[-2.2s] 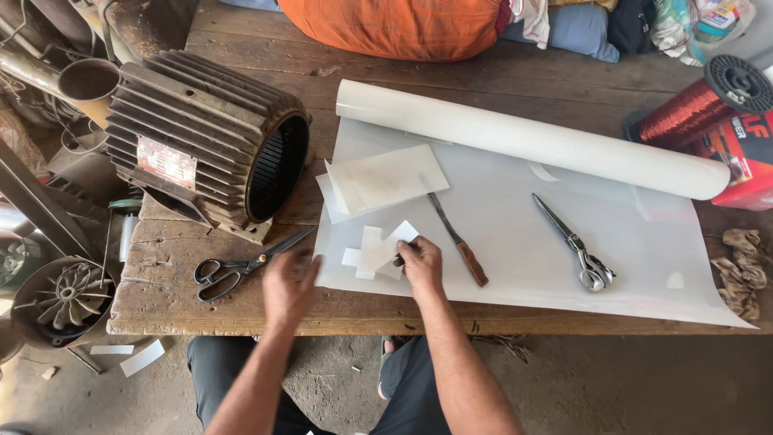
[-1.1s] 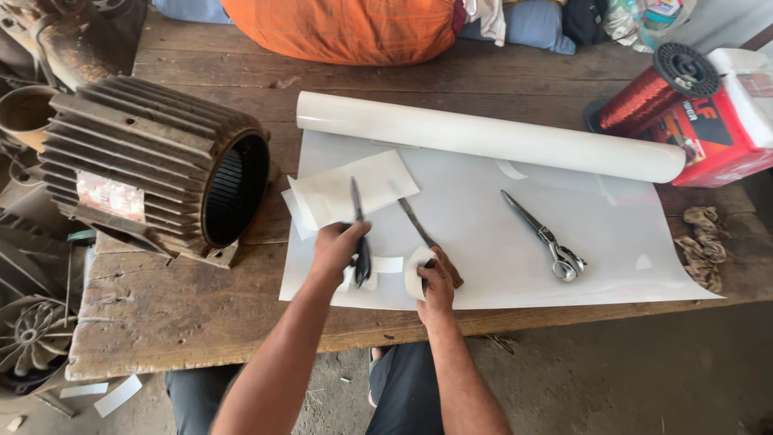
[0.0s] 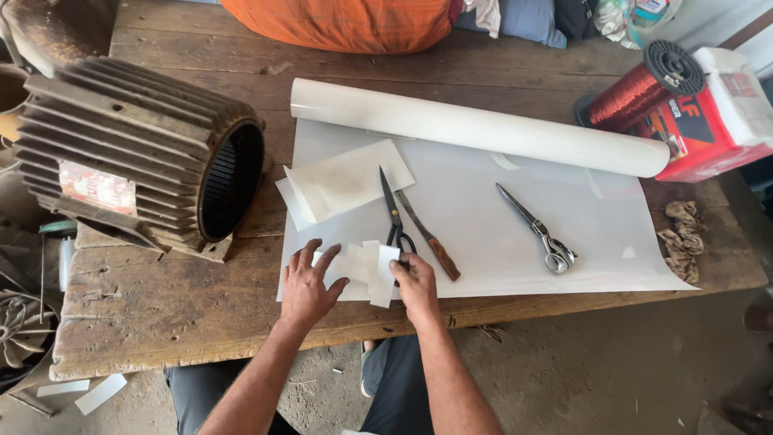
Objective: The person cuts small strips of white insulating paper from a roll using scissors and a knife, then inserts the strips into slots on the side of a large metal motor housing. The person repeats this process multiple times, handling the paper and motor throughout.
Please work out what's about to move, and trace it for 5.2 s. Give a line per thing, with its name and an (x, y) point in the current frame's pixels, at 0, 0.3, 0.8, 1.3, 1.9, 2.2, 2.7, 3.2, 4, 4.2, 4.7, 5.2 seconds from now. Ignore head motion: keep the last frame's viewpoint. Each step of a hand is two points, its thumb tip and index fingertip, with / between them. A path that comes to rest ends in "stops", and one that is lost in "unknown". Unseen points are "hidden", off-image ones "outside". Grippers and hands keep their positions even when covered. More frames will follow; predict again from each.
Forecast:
finned metal motor housing: (140, 157) (140, 157) (140, 157) (140, 157) (170, 176) (166, 210) (134, 256) (143, 247) (97, 252) (89, 248) (107, 242) (113, 261)
white insulating paper strip: (384, 275) (370, 295) (391, 283) (320, 307) (231, 292) (229, 271) (187, 240) (182, 153) (192, 207) (180, 183) (311, 317) (312, 343)
left hand: (345, 281)/(337, 246) (349, 278)/(371, 251) (375, 263)/(375, 243) (22, 216)/outside (51, 231)/(32, 218) (134, 325)/(93, 313) outside/(6, 232) outside/(7, 327) (19, 318)/(2, 296) (27, 313)/(14, 303) outside outside
right hand: (392, 263)/(391, 259) (367, 278)/(367, 268) (391, 268)/(389, 256) (309, 285)/(305, 274) (224, 276)/(222, 273) (237, 251)/(245, 221) (189, 227)/(192, 208) (180, 150)/(186, 147) (191, 194)/(194, 193) (180, 172)/(183, 171) (301, 296)/(299, 289) (299, 325)/(304, 317)

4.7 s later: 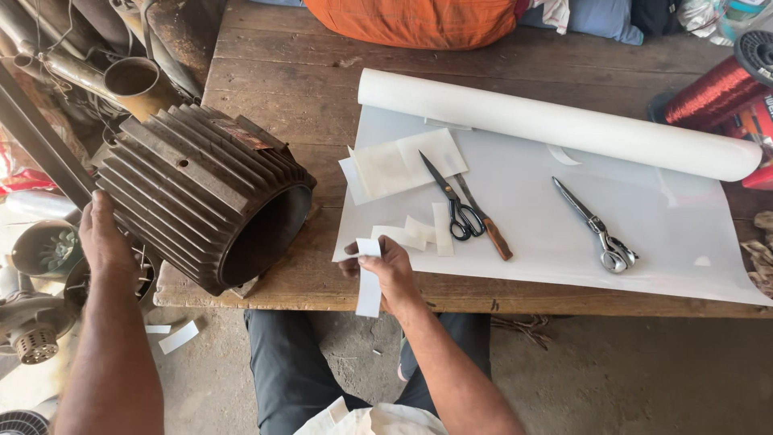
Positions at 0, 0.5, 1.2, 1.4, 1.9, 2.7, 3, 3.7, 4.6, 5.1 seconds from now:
finned metal motor housing: (205, 196) (209, 211) (198, 208) stops
white insulating paper strip: (368, 278) (366, 303) (311, 315) (313, 327) (325, 355) (327, 362) (334, 371) (344, 369) stops
left hand: (95, 193)/(115, 190) (103, 226)/(119, 223) (307, 331)/(306, 317) (301, 335)/(304, 330) (312, 336)/(313, 327) (323, 332)/(325, 305) (330, 335)/(331, 321) (335, 338)/(333, 321) (340, 340)/(339, 332) (342, 328)/(336, 328)
right hand: (361, 257)/(360, 251) (356, 286)/(361, 279) (310, 329)/(321, 316) (312, 346)/(318, 316) (333, 326)/(322, 323) (335, 327)/(337, 325) (338, 328)/(338, 319) (346, 328)/(343, 321) (347, 333)/(346, 331) (356, 325)/(357, 322)

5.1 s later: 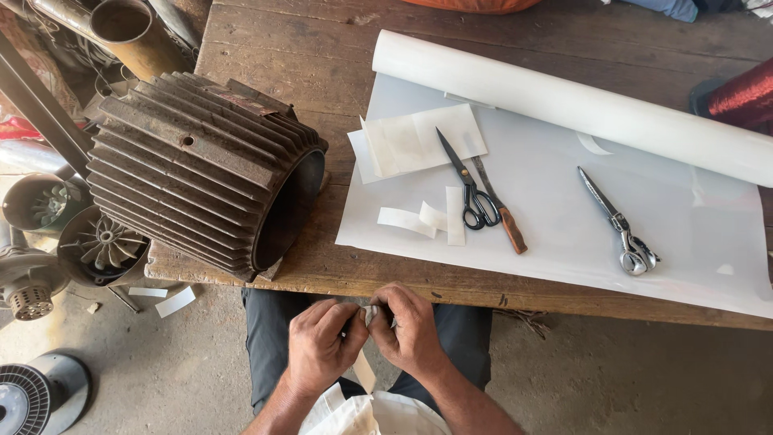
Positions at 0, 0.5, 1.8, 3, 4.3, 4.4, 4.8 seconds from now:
white insulating paper strip: (364, 360) (347, 368) (384, 296) (366, 352) (358, 339) (346, 356) (354, 334)
left hand: (363, 313)/(357, 312) (366, 323)/(371, 326) (376, 344)/(385, 325) (359, 322)/(359, 306) (341, 302)/(340, 309) (350, 312)/(353, 319) (355, 340)/(352, 335)
right hand: (377, 309)/(378, 306) (376, 333)/(368, 321) (403, 282)/(392, 272) (370, 313)/(368, 305) (393, 289)/(387, 280) (382, 315)/(375, 305) (359, 335)/(353, 328)

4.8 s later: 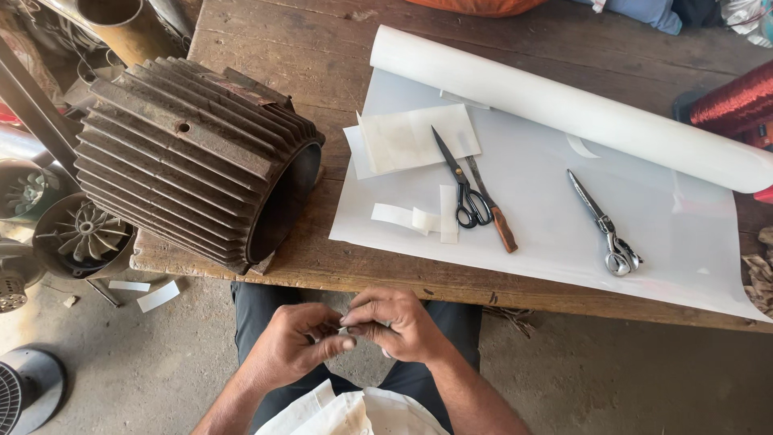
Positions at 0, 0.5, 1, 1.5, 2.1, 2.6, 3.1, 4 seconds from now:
finned metal motor housing: (199, 163) (199, 163) (199, 163) (199, 163) (212, 158) (224, 137) (221, 133) (225, 117)
white insulating paper strip: (345, 331) (347, 308) (352, 303) (292, 305) hidden hidden hidden hidden
left hand: (347, 337)/(343, 333) (344, 306)/(336, 312) (339, 301)/(336, 287) (278, 302)/(284, 295) (186, 183)/(163, 163) (181, 180)/(160, 163) (179, 183)/(164, 168) (177, 178)/(158, 160)
right hand: (351, 331)/(345, 324) (352, 299)/(354, 296) (354, 297)/(347, 290) (300, 323)/(298, 292) (270, 198)/(268, 187) (267, 206)/(265, 203) (272, 214)/(278, 206) (261, 211)/(262, 192)

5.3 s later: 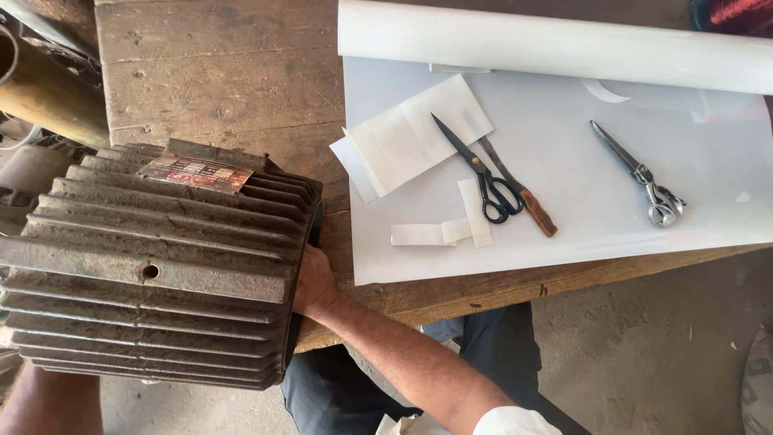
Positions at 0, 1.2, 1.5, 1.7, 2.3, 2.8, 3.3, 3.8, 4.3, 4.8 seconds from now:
finned metal motor housing: (163, 266) (161, 290) (161, 314) (175, 310) stops
white insulating paper strip: (457, 230) (457, 230) (457, 230) (457, 230) (444, 232) (435, 420) outside outside outside outside
left hand: (56, 225)/(84, 225) (72, 223)/(95, 224) (33, 346)/(52, 335) outside (373, 379)/(363, 363) (419, 384)/(417, 360) (417, 416)/(420, 404) (421, 414)/(418, 398) (419, 413)/(408, 398) (420, 407)/(416, 409)
right hand: (247, 280)/(259, 255) (247, 277)/(256, 252) (302, 293)/(302, 284) (433, 273)/(439, 265) (452, 214)/(453, 211) (434, 365)/(422, 356) (434, 400)/(426, 389) (433, 399)/(430, 393) (431, 401)/(423, 393) (433, 405)/(431, 402)

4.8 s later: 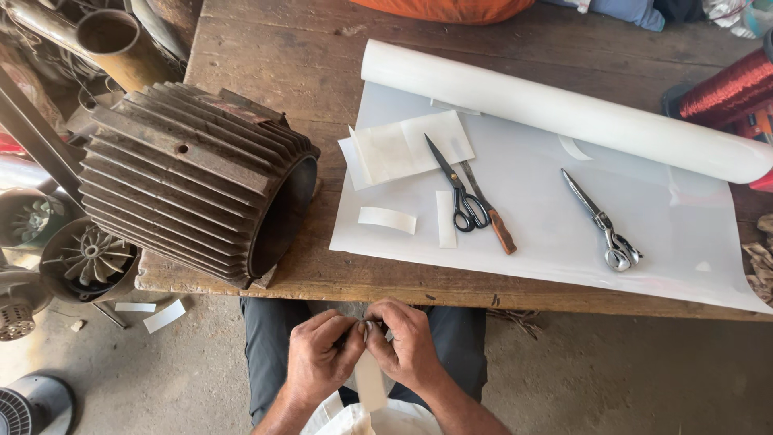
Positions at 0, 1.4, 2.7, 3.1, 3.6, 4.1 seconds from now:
white insulating paper strip: (368, 376) hidden (370, 357) (370, 359) (373, 367) (369, 368)
left hand: (361, 327)/(357, 329) (347, 316)/(334, 323) (354, 324)/(360, 316) (361, 328)/(361, 315) (363, 331)/(361, 320) (360, 319)/(357, 322)
right hand: (371, 324)/(370, 320) (368, 299)/(362, 298) (375, 319)/(370, 309) (372, 319)/(372, 312) (371, 323)/(370, 321) (367, 320)/(371, 314)

